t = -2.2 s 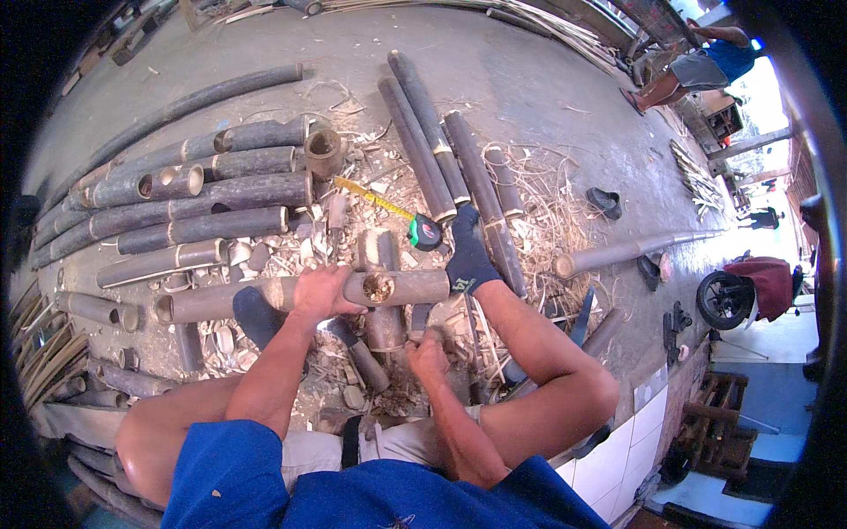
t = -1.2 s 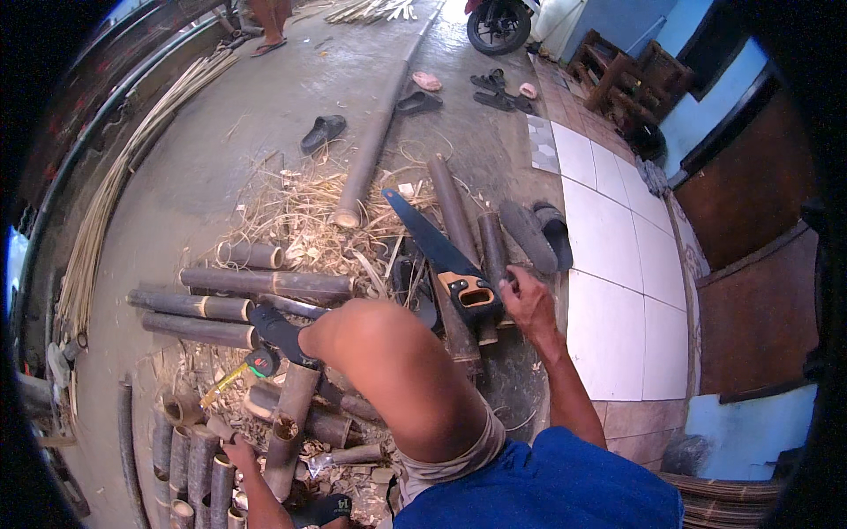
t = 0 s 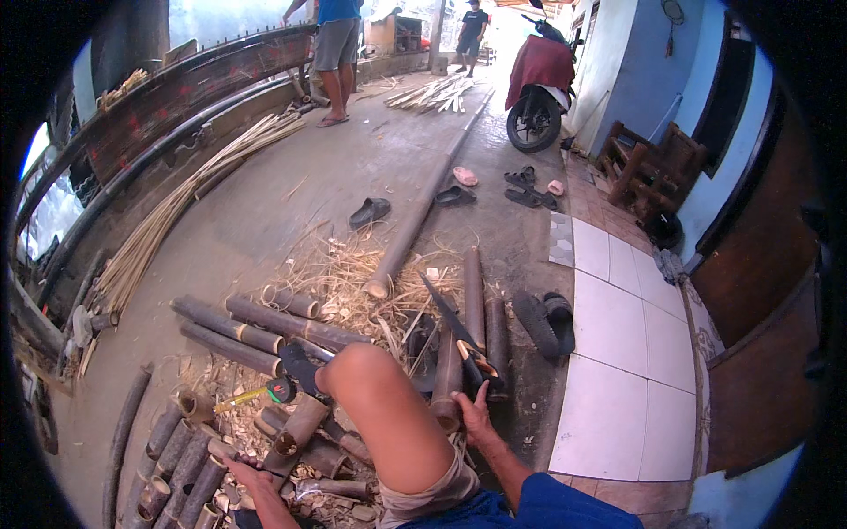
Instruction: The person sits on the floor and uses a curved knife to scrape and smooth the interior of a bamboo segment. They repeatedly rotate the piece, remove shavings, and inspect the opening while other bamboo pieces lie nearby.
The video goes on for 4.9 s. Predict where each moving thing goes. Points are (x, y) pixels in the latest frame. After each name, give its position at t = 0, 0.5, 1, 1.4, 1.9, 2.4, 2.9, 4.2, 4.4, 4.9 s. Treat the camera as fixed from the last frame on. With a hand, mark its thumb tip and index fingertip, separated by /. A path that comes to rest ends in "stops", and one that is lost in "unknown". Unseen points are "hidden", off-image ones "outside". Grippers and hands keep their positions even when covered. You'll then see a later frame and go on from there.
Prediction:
wooden-handled chisel: (230, 458) (219, 453) (225, 436) (239, 442) (248, 424) (244, 423) (248, 421) (261, 432) (267, 432) (247, 416)
thick dark bamboo tube with a pale stripe: (454, 341) (452, 372) (512, 242) (422, 239) (300, 288) (278, 328) (273, 331) (217, 340) (247, 410) (249, 348)
hand saw with blue blade: (461, 333) (438, 296) stops
left hand: (217, 455)/(239, 458) (205, 449)/(222, 441) (209, 433)/(223, 425) (220, 430)/(233, 432) (248, 411)/(253, 415) (244, 414)/(258, 418) (253, 408)/(260, 412) (270, 419)/(272, 422) (278, 416)/(273, 414) (253, 399)/(257, 404)
right hand: (457, 392)/(477, 383) (463, 365)/(444, 371) (524, 301)/(488, 298) (416, 318)/(402, 307) (309, 368)/(319, 338) (293, 394)/(311, 377) (288, 397)/(303, 367) (240, 402)/(221, 359) (296, 423)/(270, 379) (278, 383)/(272, 346)

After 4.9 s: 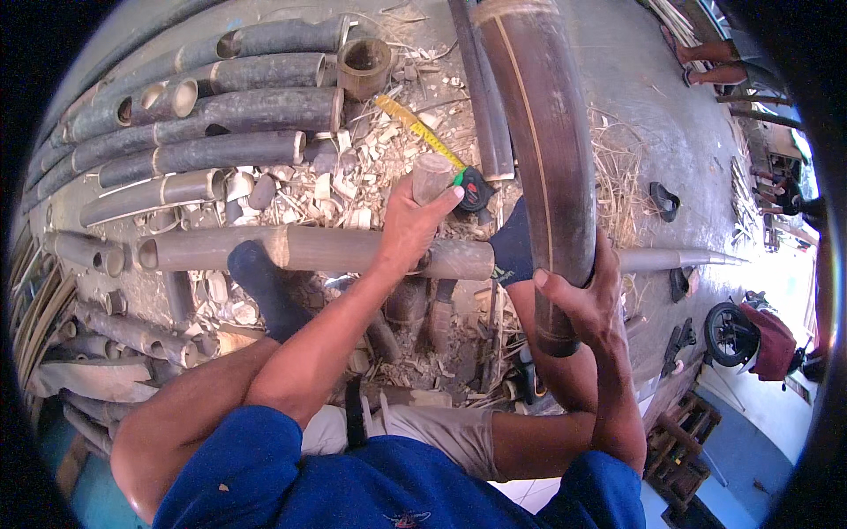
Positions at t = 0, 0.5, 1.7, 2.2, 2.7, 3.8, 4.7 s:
wooden-handled chisel: (427, 190) (421, 191) (443, 246) (433, 193) (429, 196) (444, 250) (412, 194)
thick dark bamboo tube with a pale stripe: (549, 165) (604, 111) (591, 183) (561, 189) (605, 145) (625, 209) (542, 216)
left hand: (462, 188)/(449, 186) (449, 190)/(433, 185) (468, 255)/(462, 233) (464, 200)/(454, 186) (459, 203)/(447, 193) (463, 265)/(458, 241) (438, 187)/(429, 185)
right hand: (542, 276)/(573, 217) (581, 161)/(605, 112) (523, 334)/(598, 244) (547, 292)/(586, 230) (577, 213)/(610, 159) (536, 355)/(612, 273) (514, 322)/(566, 255)

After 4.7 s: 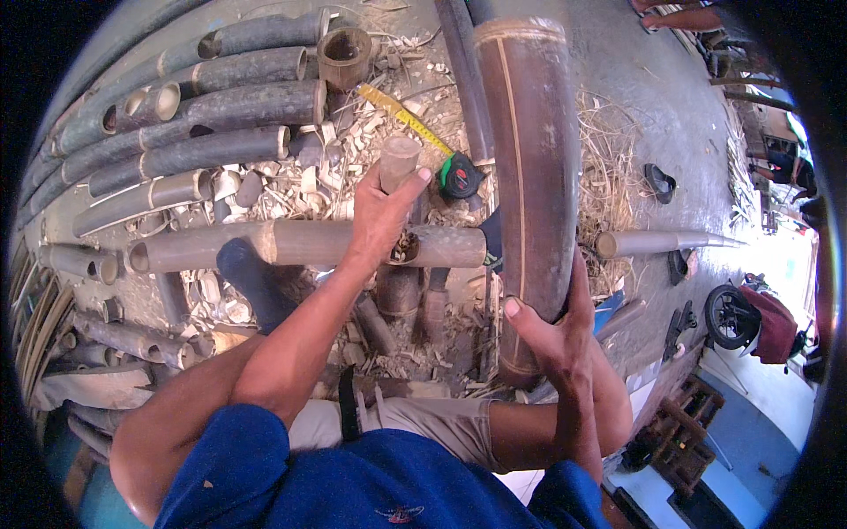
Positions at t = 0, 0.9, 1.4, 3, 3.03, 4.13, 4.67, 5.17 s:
wooden-handled chisel: (398, 183) (393, 185) (404, 202) hidden hidden (433, 228) (453, 289) (446, 295)
thick dark bamboo tube with a pale stripe: (532, 198) (452, 140) (553, 133) (447, 270) (446, 273) (578, 348) (577, 388) (545, 371)
left hand: (424, 174)/(415, 172) (419, 188)/(409, 181) (428, 212)/(417, 194) (443, 272)/(442, 247) (443, 266)/(442, 243) (432, 254)/(419, 213) (461, 313)/(474, 281) (452, 317)/(456, 291)
right hand: (507, 308)/(559, 237) (505, 216)/(520, 116) (498, 257)/(576, 159) (461, 361)/(532, 271) (458, 364)/(521, 277) (502, 420)/(540, 358) (482, 446)/(502, 398) (449, 439)/(497, 393)

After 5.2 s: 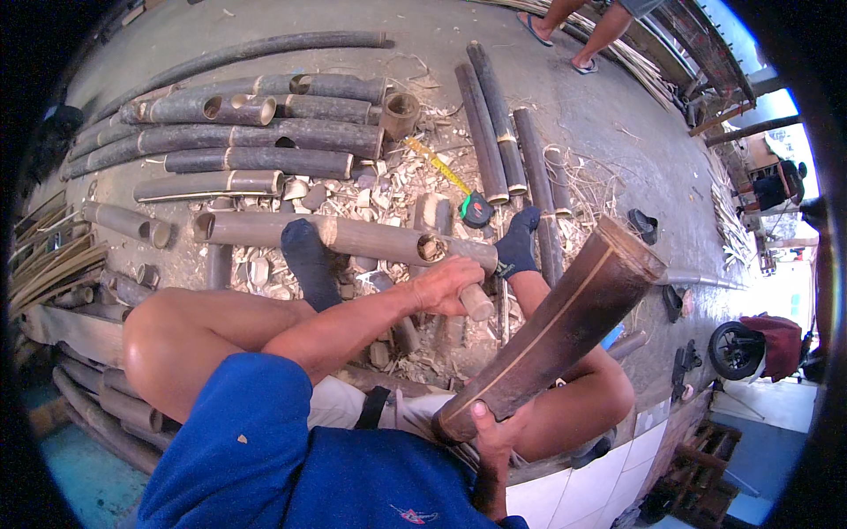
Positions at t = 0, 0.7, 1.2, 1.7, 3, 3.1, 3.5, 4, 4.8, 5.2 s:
wooden-handled chisel: (466, 291) (460, 284) (461, 269) (461, 256) (455, 280) (456, 280) (455, 279) (455, 273) (459, 254) (464, 267)
thick dark bamboo tube with a pale stripe: (553, 333) (503, 302) (477, 289) (519, 259) (526, 315) (526, 313) (526, 309) (559, 304) (515, 265) (480, 266)
left hand: (470, 312)/(474, 286) (469, 299)/(480, 278) (470, 286)/(473, 267) (474, 269)/(481, 246) (456, 297)/(464, 272) (455, 295)/(462, 271) (456, 291)/(458, 270) (459, 283)/(461, 264) (468, 265)/(470, 248) (470, 254)/(471, 239)
right hand: (471, 404)/(513, 370) (445, 362)/(488, 340) (444, 345)/(481, 324) (476, 332)/(517, 300) (468, 392)/(493, 359) (465, 389)/(498, 355) (455, 389)/(496, 352) (463, 349)/(506, 328) (478, 326)/(519, 304) (465, 321)/(502, 297)

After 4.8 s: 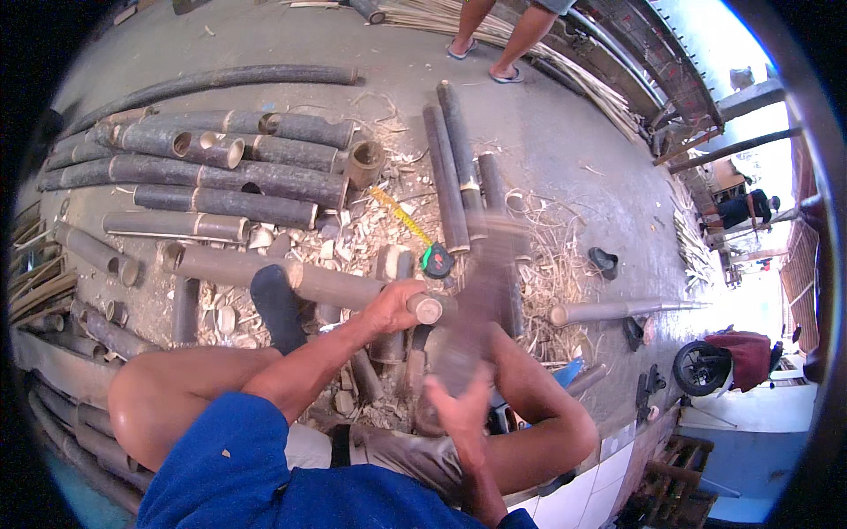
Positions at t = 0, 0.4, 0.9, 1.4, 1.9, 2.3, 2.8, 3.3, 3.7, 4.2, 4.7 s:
wooden-handled chisel: (420, 307) (425, 320) (432, 337) (422, 334) (416, 328) (418, 322) (421, 315) (417, 288) (387, 221) (336, 258) (336, 258)
thick dark bamboo tube with a pale stripe: (474, 321) (439, 324) (498, 353) (501, 348) (462, 338) (437, 338) (522, 334) (454, 324) (608, 381) hidden hidden
left hand: (428, 317)/(430, 301) (430, 306)/(431, 292) (437, 351)/(440, 327) (429, 350)/(428, 324) (422, 340)/(428, 317) (424, 337)/(433, 306) (437, 324)/(430, 305) (433, 298)/(435, 281) (406, 230)/(387, 206) (351, 316)/(347, 276) (357, 317)/(350, 279)
right hand: (439, 381)/(477, 357) (426, 378)/(461, 352) (449, 415)/(488, 385) (427, 426)/(473, 390) (418, 398)/(455, 370) (415, 391)/(443, 370) (457, 407)/(495, 372) (429, 381)/(453, 360) (576, 423)/(583, 409) (529, 449)/(549, 447) (443, 235)/(461, 227)

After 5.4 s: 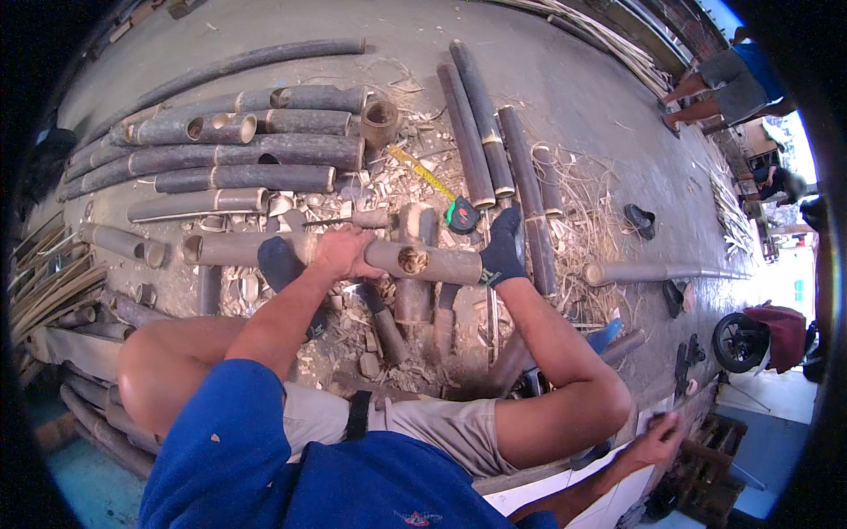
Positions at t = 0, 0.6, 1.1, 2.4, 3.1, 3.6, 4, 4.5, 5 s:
curved carving knife: (380, 316) (380, 316) (380, 316) (404, 300) (376, 262) (375, 262) (387, 252) (440, 291) (454, 257)
left hand: (381, 281)/(370, 243) (392, 259)/(370, 243) (393, 258)/(372, 245) (392, 293)/(392, 246) (387, 269)/(390, 247) (392, 270)/(392, 250) (398, 267)/(389, 245) (423, 278)/(387, 247) (417, 269)/(391, 247)
right hand: (667, 414)/(671, 412) (400, 339)/(420, 334) (381, 352)/(403, 341) (386, 322)/(397, 312) (379, 240)/(374, 248) (379, 244)/(372, 247) (398, 229)/(388, 235) (423, 304)/(423, 305) (437, 282)/(444, 282)

